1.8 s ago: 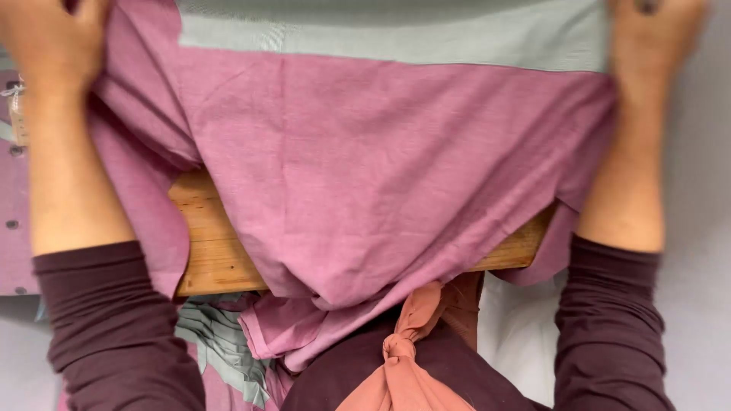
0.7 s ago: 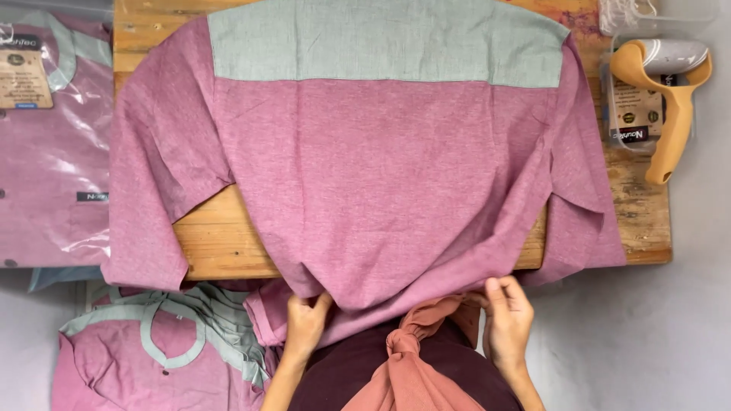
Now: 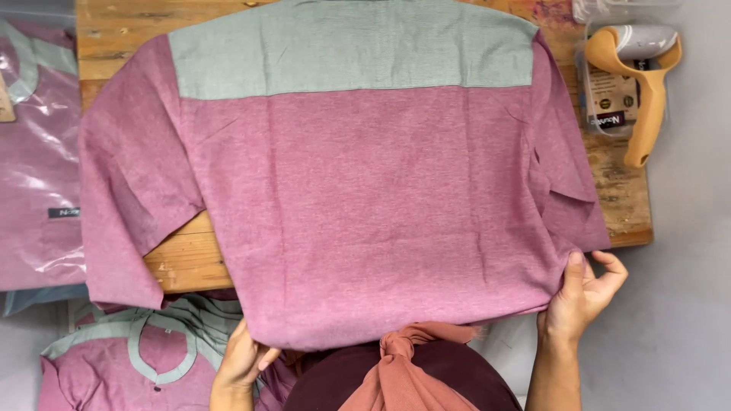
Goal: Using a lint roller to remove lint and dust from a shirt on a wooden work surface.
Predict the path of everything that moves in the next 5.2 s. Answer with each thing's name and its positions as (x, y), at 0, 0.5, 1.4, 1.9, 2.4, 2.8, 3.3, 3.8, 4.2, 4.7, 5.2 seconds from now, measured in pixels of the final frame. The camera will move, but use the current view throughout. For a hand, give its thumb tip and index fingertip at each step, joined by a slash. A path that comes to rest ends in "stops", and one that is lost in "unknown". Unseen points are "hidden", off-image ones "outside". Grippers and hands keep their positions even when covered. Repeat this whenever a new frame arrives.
pink shirt with grey-green yoke: (365, 177) (369, 191) (365, 199) (358, 183) (362, 167) (354, 166) (344, 159) stops
lint roller with yellow handle: (643, 71) (643, 71) (643, 71) (643, 71) (643, 71) (643, 83) (273, 70) (357, 28) (257, 15) (493, 16) (404, 12)
left hand: (259, 321)/(272, 321) (279, 341)/(287, 320) (172, 355)/(193, 332) (201, 194)/(173, 154) (191, 134)/(160, 101) (161, 38)/(141, 27) (158, 26)/(147, 28) (155, 33)/(144, 11) (150, 30)/(151, 20) (145, 30)/(151, 19) (143, 31)/(147, 21)
right hand: (578, 254)/(597, 257) (583, 256)/(585, 249) (602, 252)/(604, 238) (504, 161)/(526, 121) (574, 120)/(589, 98) (642, 115)/(674, 102) (304, 82)/(303, 57) (389, 27)/(372, 9) (288, 12)/outside (520, 16)/outside (440, 37)/(431, 7)

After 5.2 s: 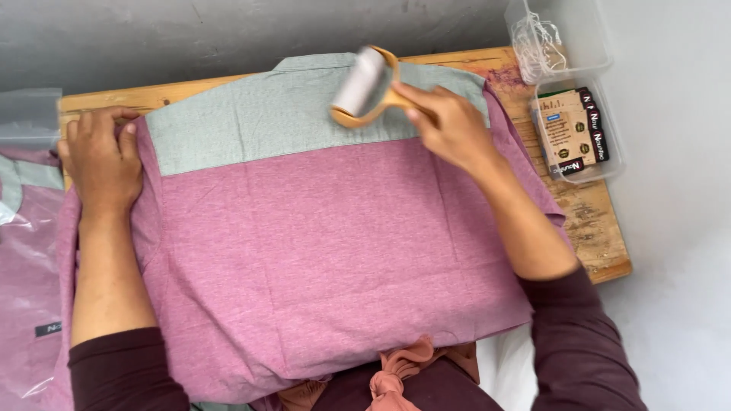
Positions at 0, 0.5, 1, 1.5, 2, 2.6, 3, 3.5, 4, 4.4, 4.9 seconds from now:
lint roller with yellow handle: (376, 92) (485, 177) (471, 148) (480, 240) (464, 235) (180, 312) (345, 274) (145, 302) (296, 221) (238, 202) (478, 200)
left hand: (129, 128)/(132, 118) (128, 127)/(129, 118) (118, 126)/(131, 126) (140, 183)/(133, 160) (163, 246)/(148, 212) (106, 236)/(126, 217) (113, 237)/(130, 220) (81, 236)/(112, 214) (149, 238)/(132, 210) (150, 237)/(137, 215) (149, 238)/(140, 214)
right hand: (411, 110)/(399, 85) (509, 201)/(502, 176) (491, 181)/(486, 154) (515, 272)/(501, 239) (505, 256)/(491, 228) (232, 310)/(206, 294) (388, 279)/(364, 261) (197, 298)/(175, 289) (332, 229)/(312, 206) (280, 214)/(256, 193) (512, 217)/(488, 192)

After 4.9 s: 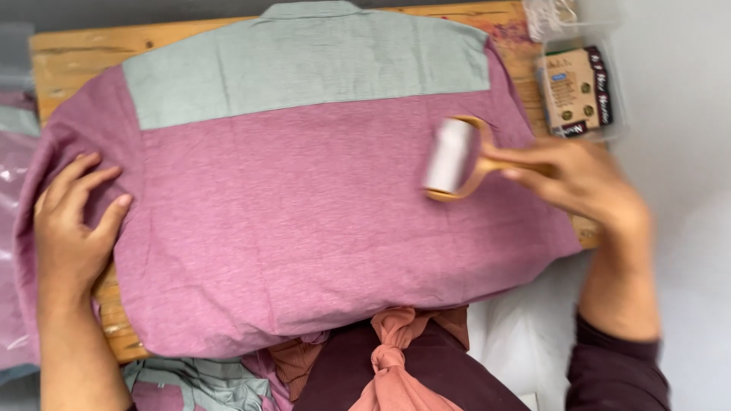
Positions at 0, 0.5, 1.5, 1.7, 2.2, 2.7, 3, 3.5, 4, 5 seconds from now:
lint roller with yellow handle: (469, 160) (534, 208) (488, 172) (543, 230) (178, 306) (367, 257) (230, 264) (383, 237) (527, 238) (449, 253)
left hand: (126, 197)/(115, 171) (123, 203)/(116, 176) (95, 293)/(69, 275) (112, 399)/outside (202, 354)/(213, 359) (134, 365)/(131, 362) (124, 356)/(104, 348) (132, 266)/(112, 243) (139, 277)/(138, 250) (135, 270)/(134, 241)
right hand: (505, 179)/(481, 153) (568, 238)/(556, 207) (520, 209)/(510, 169) (579, 269)/(562, 234) (227, 307)/(205, 304) (408, 268)/(378, 251) (276, 270)/(243, 261) (431, 249)/(403, 232) (566, 270)/(552, 237) (488, 292)/(470, 257)

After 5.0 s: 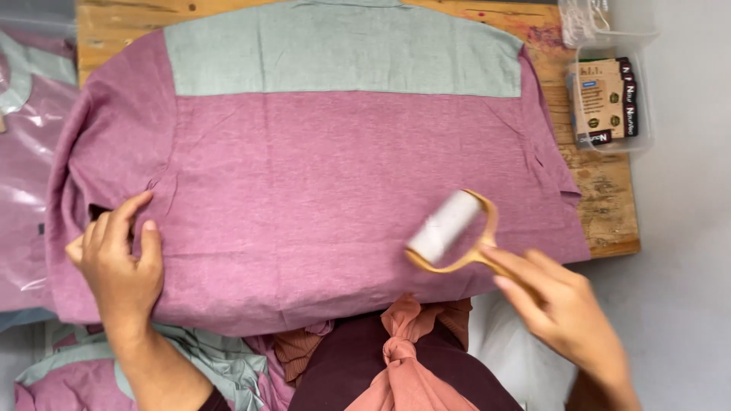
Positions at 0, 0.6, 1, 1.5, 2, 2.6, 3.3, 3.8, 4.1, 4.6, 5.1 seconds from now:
lint roller with yellow handle: (463, 240) (193, 57) (409, 164) (298, 13) (516, 206) (472, 90) (404, 240) (621, 193) (628, 95) (625, 110) (625, 110)
left hand: (148, 226)/(149, 197) (146, 223)/(150, 192) (149, 223)/(153, 192) (151, 225)/(155, 195) (154, 232)/(158, 202) (152, 232)/(155, 202) (126, 221)/(129, 191) (129, 229)/(107, 194) (132, 277)/(94, 250) (127, 287)/(105, 290) (113, 301)/(103, 297)
right hand: (497, 280)/(483, 245) (225, 83)/(208, 52) (442, 193)/(421, 158) (331, 39)/(312, 10) (543, 235)/(530, 204) (493, 123)/(487, 94) (445, 245)/(429, 232) (645, 237)/(646, 203) (626, 137)/(643, 108) (550, 256)/(558, 246) (545, 267)/(558, 255)

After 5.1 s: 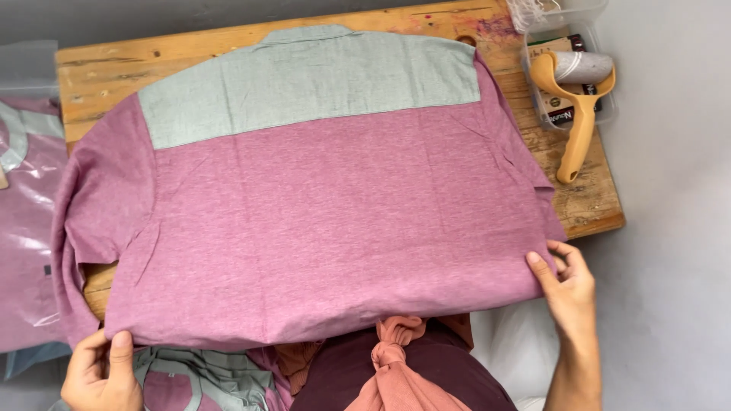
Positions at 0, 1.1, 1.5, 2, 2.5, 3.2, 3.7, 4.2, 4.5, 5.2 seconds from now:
pink shirt with grey-green yoke: (326, 200) (324, 172) (313, 176) (305, 176) stops
lint roller with yellow handle: (580, 94) (580, 94) (578, 84) (576, 72) (575, 79) (117, 73) (361, 82) (236, 71) (471, 53) (402, 146)
left hand: (122, 332)/(114, 330) (98, 66)/(102, 67) (97, 89)/(80, 75) (98, 115)/(78, 90) (95, 107)/(76, 82) (65, 99)/(48, 86) (111, 82)/(102, 86) (115, 86)/(103, 100) (113, 81)/(98, 98) (113, 82)/(98, 97)
right hand: (533, 257)/(546, 243) (492, 19)/(478, 6) (546, 51)/(554, 33) (574, 122)/(600, 95) (569, 124)/(597, 96) (171, 86)/(134, 71) (398, 78)/(381, 66) (272, 65)/(254, 54) (503, 48)/(492, 39) (427, 191)/(418, 155)

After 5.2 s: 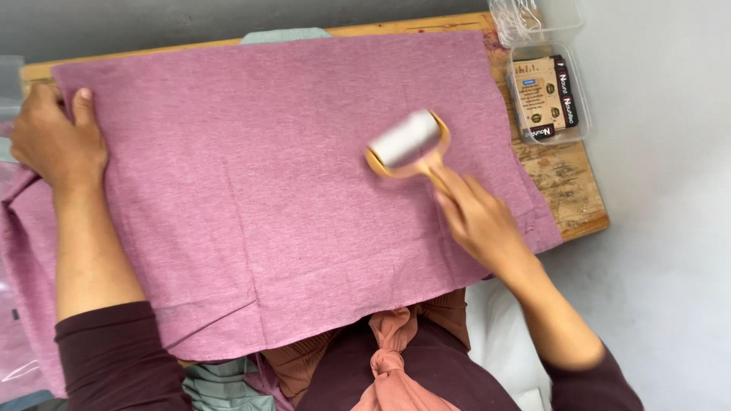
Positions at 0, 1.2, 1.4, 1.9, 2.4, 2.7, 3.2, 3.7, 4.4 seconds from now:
lint roller with yellow handle: (416, 154) (539, 242) (426, 180) (540, 240) (149, 226) (248, 207) (215, 149) (289, 131) (165, 86)
left hand: (83, 92)/(66, 108) (75, 98)/(65, 103) (103, 136)/(55, 106) (135, 335)/(105, 338) (138, 325)/(114, 332) (132, 326)/(120, 317) (9, 153)/(31, 141) (18, 151)/(19, 146) (88, 153)/(47, 140)
right hand: (441, 198)/(431, 162) (580, 277)/(561, 245) (462, 215)/(448, 184) (583, 256)/(559, 230) (196, 229)/(173, 226) (295, 207)/(265, 203) (249, 152)/(230, 139) (330, 134)/(304, 124) (207, 95)/(181, 82)

